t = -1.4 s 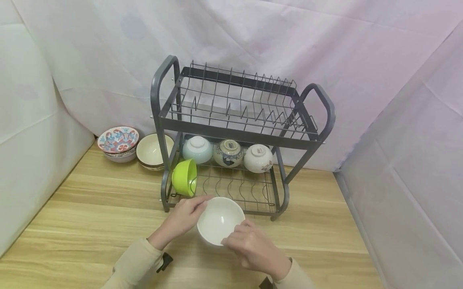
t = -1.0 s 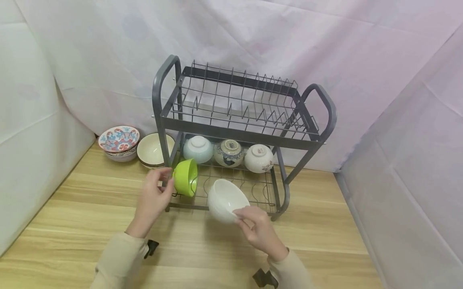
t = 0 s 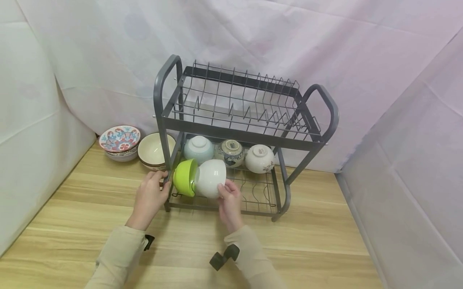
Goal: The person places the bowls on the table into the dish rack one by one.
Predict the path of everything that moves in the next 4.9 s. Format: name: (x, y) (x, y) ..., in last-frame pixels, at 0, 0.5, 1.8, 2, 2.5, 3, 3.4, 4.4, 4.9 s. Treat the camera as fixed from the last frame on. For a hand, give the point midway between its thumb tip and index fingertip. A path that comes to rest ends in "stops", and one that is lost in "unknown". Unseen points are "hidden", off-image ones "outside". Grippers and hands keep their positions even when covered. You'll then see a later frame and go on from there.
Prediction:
white ceramic bowl: (211, 178) (204, 178) (200, 177) stops
right hand: (218, 183) (209, 182) (199, 186) (199, 186) (220, 189) (279, 183) (317, 161) (309, 157) (309, 157)

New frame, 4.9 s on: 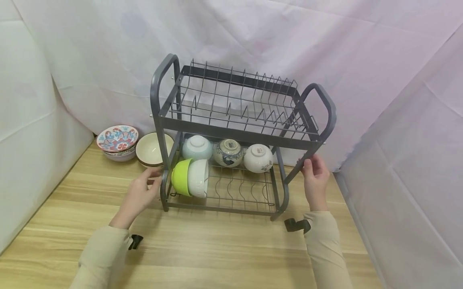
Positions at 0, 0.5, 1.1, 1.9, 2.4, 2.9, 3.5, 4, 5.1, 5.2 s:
cream bowl with dark rim: (153, 149) (153, 149) (153, 149) (153, 149) (153, 149) (153, 148) (153, 145) (139, 151) (137, 197) (142, 202)
left hand: (158, 173) (134, 156) (135, 159) (134, 154) (134, 149) (134, 145) (133, 138) (112, 146) (105, 191) (110, 194)

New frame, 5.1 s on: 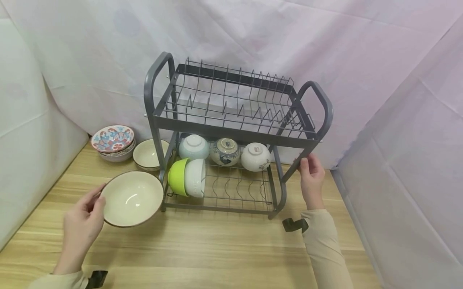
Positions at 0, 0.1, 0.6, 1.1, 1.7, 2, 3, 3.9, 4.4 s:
cream bowl with dark rim: (132, 198) (137, 203) (174, 217) (205, 225) (214, 227) (216, 226) (219, 223) (229, 190) (225, 179)
left hand: (100, 192) (105, 195) (148, 204) (185, 207) (195, 209) (199, 208) (202, 203) (160, 182) (159, 184)
right hand: (302, 156) (302, 156) (302, 156) (302, 156) (292, 171) (232, 229) (225, 253) (237, 203) (234, 181)

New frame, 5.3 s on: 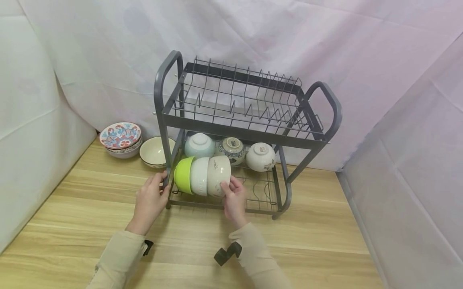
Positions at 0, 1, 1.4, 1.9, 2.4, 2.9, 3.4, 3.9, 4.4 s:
left hand: (165, 182) (165, 181) (165, 181) (165, 182) (165, 181) (165, 182) (165, 182) (158, 170) (141, 154)
right hand: (222, 178) (210, 183) (209, 183) (229, 188) (302, 169) (312, 151) (310, 152) stops

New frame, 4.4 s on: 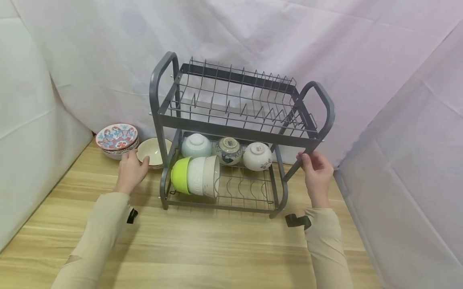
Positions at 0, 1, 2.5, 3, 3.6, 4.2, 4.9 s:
cream bowl with dark rim: (153, 153) (153, 152) (136, 167) (124, 185) (151, 203) (188, 219) (218, 229)
left hand: (138, 155) (135, 161) (107, 165) (93, 178) (125, 189) (169, 199) (203, 206)
right hand: (304, 153) (304, 154) (305, 154) (304, 154) (304, 154) (304, 155) (254, 210)

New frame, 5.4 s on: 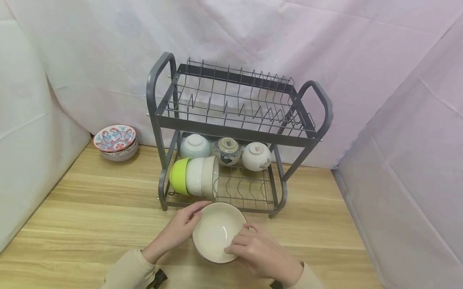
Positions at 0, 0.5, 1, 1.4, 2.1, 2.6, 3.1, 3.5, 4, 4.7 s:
cream bowl with dark rim: (219, 232) (221, 230) (232, 216) (242, 197) (237, 178) (232, 177) (226, 178) (223, 177) stops
left hand: (206, 208) (208, 206) (195, 194) (163, 175) stops
right hand: (229, 259) (231, 258) (235, 247) (247, 217) (245, 184) (239, 180) (231, 182) (225, 185) (220, 186) (246, 181)

